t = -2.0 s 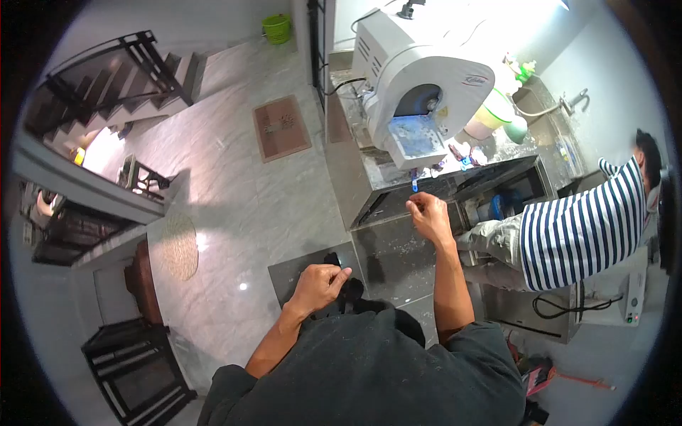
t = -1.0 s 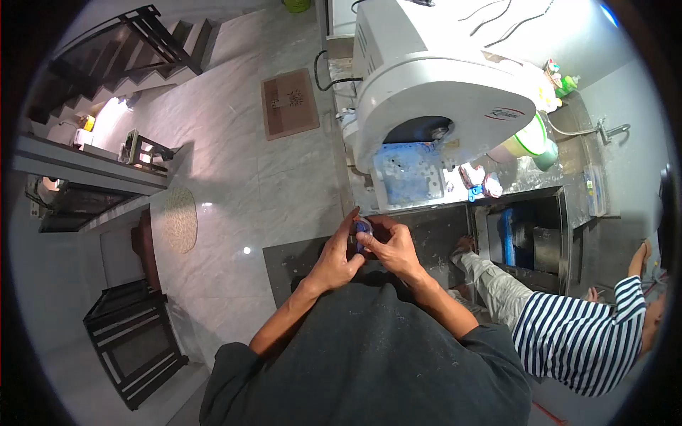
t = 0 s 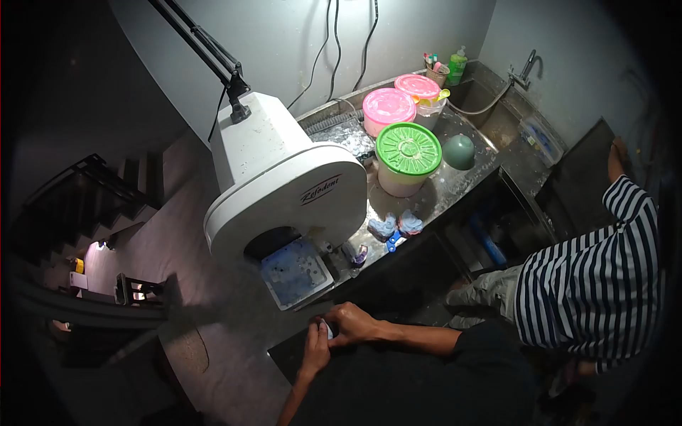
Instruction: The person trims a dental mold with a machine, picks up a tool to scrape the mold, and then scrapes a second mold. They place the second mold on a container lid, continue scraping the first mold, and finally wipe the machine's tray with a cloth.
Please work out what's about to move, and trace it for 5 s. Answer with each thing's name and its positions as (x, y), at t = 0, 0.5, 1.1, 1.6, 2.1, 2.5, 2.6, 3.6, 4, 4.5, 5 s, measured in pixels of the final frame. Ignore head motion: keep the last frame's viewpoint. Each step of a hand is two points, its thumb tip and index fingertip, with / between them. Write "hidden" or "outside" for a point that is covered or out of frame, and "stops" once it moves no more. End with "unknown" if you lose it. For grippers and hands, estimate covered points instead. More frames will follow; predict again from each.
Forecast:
small dental mold in blue-handled impression tray: (326, 330) (331, 327) (326, 328) (337, 329) (341, 318) (345, 309) (354, 302) hidden hidden hidden hidden
left hand: (320, 324)/(323, 318) (323, 321)/(326, 317) (316, 324)/(326, 329) (336, 321)/(340, 324) (314, 343)/(310, 350) (351, 299)/(352, 310) (358, 289)/(359, 300) (371, 244)/(373, 257) (374, 242)/(375, 254) stops
right hand: (326, 342)/(327, 323) (331, 338)/(329, 319) (365, 258)/(368, 253) (365, 264)/(363, 251) (411, 203)/(408, 200) (453, 72)/(452, 72) (452, 70)/(451, 69) (434, 64)/(435, 64) (448, 59)/(450, 58) (440, 58)/(440, 54) (442, 73)/(437, 72)

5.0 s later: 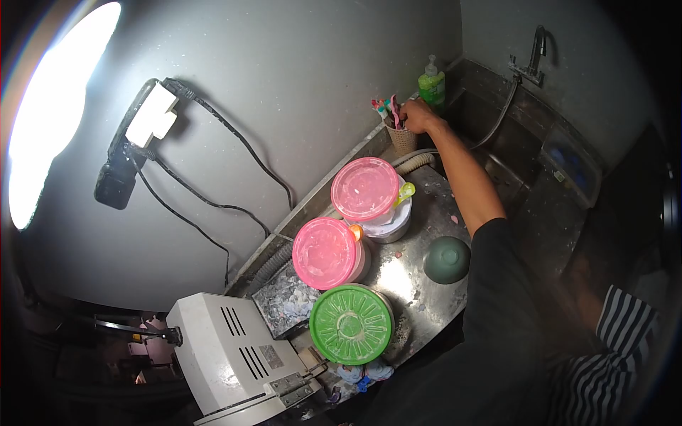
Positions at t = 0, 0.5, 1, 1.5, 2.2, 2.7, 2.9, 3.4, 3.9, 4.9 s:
small dental mold in blue-handled impression tray: hidden hidden hidden hidden (341, 415) (327, 414) (330, 411) (331, 408) (332, 412) outside
thin metal scraping tool: hidden hidden (399, 108) (436, 90) (442, 192) (347, 408) (352, 414) (352, 415) (350, 422) (328, 424)
left hand: (341, 397)/(347, 401) (339, 399)/(346, 403) (340, 402)/(347, 405) (341, 410)/(349, 413) (337, 409)/(342, 403) (310, 411)/(326, 401) (322, 406)/(330, 401) (317, 401)/(328, 398) (314, 405)/(332, 402) (304, 421)/(328, 423)
right hand: (410, 122)/(402, 120) (399, 127)/(399, 124) (397, 103)/(396, 98) (452, 74)/(452, 72) (480, 202)/(469, 199) (361, 400)/(366, 401) (362, 410)/(367, 411) (357, 418)/(361, 414) (358, 423)/(354, 419) (331, 424)/(340, 419)

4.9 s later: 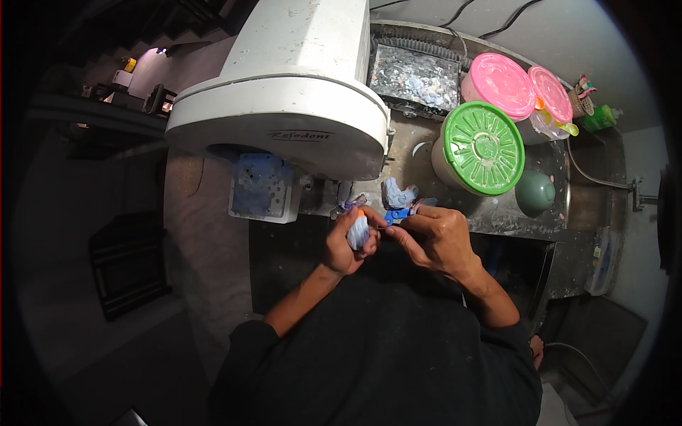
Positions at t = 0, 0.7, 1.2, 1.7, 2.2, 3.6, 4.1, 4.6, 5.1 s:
small dental mold in blue-handled impression tray: (358, 231) (352, 217) (355, 209) (354, 204) (348, 223) (358, 234) stops
thin metal scraping tool: (385, 228) (380, 230) (377, 223) (381, 211) (369, 216) (372, 226) stops
left hand: (347, 204)/(375, 229) (335, 201)/(349, 203) (336, 200)/(344, 196) (337, 200)/(342, 197) (340, 210)/(361, 199) (359, 215)/(373, 225) (357, 213)/(376, 223) stops
right hand: (394, 231)/(407, 231) (387, 235)/(397, 237) (382, 227)/(392, 230) (383, 215)/(391, 221) (376, 220)/(385, 222) (372, 230)/(385, 235) (371, 230)/(384, 232) stops

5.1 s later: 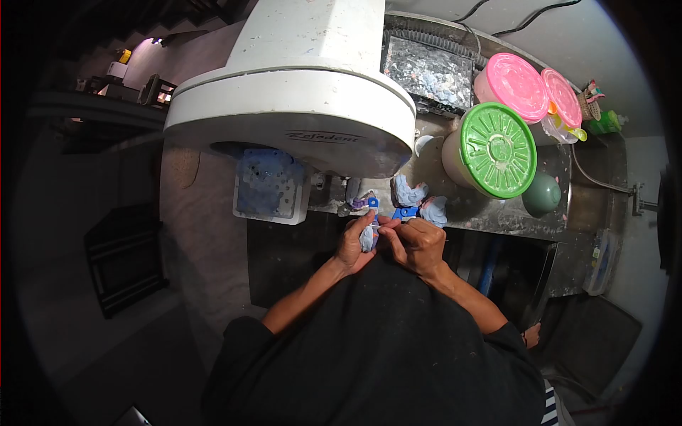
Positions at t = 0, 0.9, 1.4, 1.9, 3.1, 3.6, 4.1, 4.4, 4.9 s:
small dental mold in blue-handled impression tray: (368, 235) (363, 217) (364, 213) (364, 216) (363, 217) (365, 220) (365, 218) (363, 216) (366, 209)
thin metal scraping tool: (385, 226) (384, 232) (385, 231) (383, 236) (383, 236) (383, 239) (382, 238) (379, 239) (381, 227)
left hand: (366, 211)/(385, 222) (355, 195)/(368, 200) (350, 192)/(362, 196) (358, 194)/(367, 200) (357, 195)/(367, 204) (358, 198)/(369, 208) (353, 195)/(367, 205) (353, 196)/(368, 205) (352, 192)/(368, 194)
right hand: (384, 229)/(394, 230) (393, 237)/(398, 240) (393, 238)/(401, 243) (389, 241)/(401, 245) (391, 244)/(402, 247) (389, 245)/(398, 247) (387, 245)/(397, 246) (384, 240)/(391, 246) (384, 232)/(389, 244)

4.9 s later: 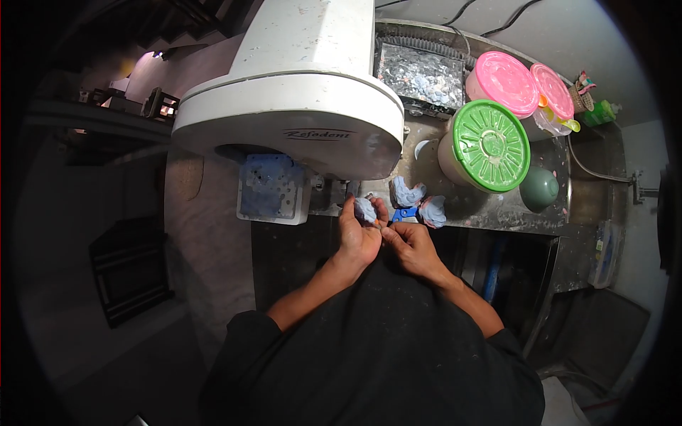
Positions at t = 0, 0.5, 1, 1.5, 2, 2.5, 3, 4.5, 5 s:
small dental mold in blue-handled impression tray: (365, 210) (367, 203) (363, 206) (350, 222) (347, 222) (348, 223) (351, 224) (356, 232) (358, 229)
thin metal scraping tool: (380, 226) (381, 217) (378, 217) (367, 233) (364, 230) (364, 228) (370, 231) hidden hidden
left hand: (351, 194)/(366, 195) (351, 191)/(361, 190) (349, 196)/(356, 196) (333, 200)/(346, 206) (328, 195)/(347, 206) (326, 199)/(347, 211) (334, 197)/(353, 213) (352, 208)/(356, 225) (349, 206)/(358, 220)
right hand: (383, 230)/(389, 243) (386, 220)/(395, 232) (385, 223)/(393, 231) (374, 236)/(385, 242) (367, 235)/(379, 239) (370, 235)/(382, 240) (373, 240)/(381, 241) stops

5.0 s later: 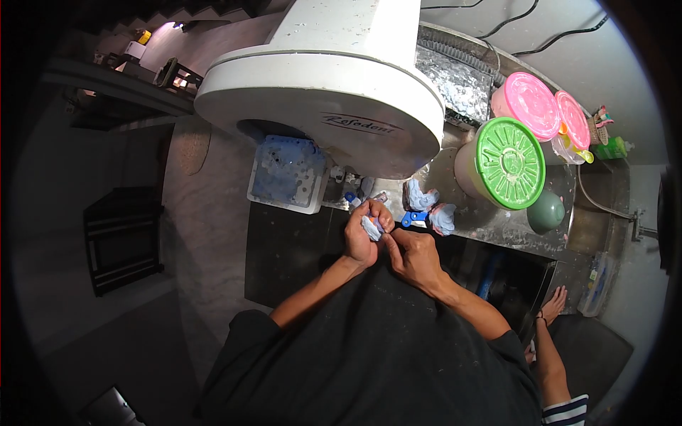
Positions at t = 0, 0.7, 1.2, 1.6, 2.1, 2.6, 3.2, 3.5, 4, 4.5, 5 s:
left hand: (366, 202)/(372, 217) (373, 197)/(376, 217) (365, 201)/(374, 212) (358, 210)/(378, 222) (367, 203)/(378, 225) (378, 215)/(379, 233) (352, 200)/(355, 215) (356, 197)/(355, 210) (360, 193)/(361, 208) (359, 189)/(361, 206) (365, 190)/(369, 205)

